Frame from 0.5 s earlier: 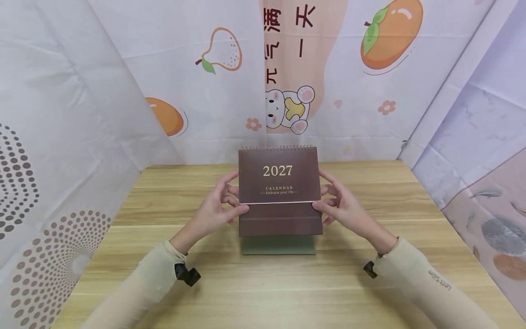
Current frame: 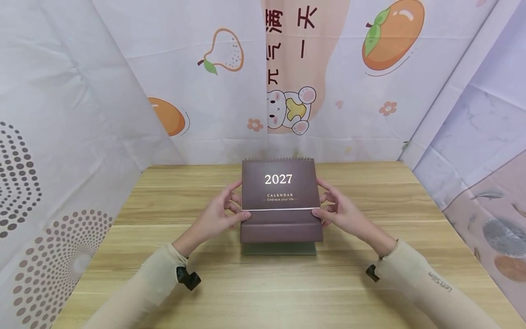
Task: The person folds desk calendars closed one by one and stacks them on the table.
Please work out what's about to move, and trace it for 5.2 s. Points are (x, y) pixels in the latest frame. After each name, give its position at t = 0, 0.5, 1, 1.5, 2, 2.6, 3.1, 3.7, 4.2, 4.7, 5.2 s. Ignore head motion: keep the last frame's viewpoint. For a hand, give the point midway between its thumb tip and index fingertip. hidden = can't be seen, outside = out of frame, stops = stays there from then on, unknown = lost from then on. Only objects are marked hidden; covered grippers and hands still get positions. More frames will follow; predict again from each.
brown 2027 desk calendar: (280, 202) (281, 209) (279, 212) (279, 217) stops
left hand: (244, 198) (246, 206) (246, 211) (247, 215) (247, 220) (250, 221) (250, 222) (249, 225) (249, 228) stops
right hand: (314, 197) (312, 203) (311, 207) (308, 213) (307, 219) (306, 221) (304, 220) (304, 223) (303, 226) stops

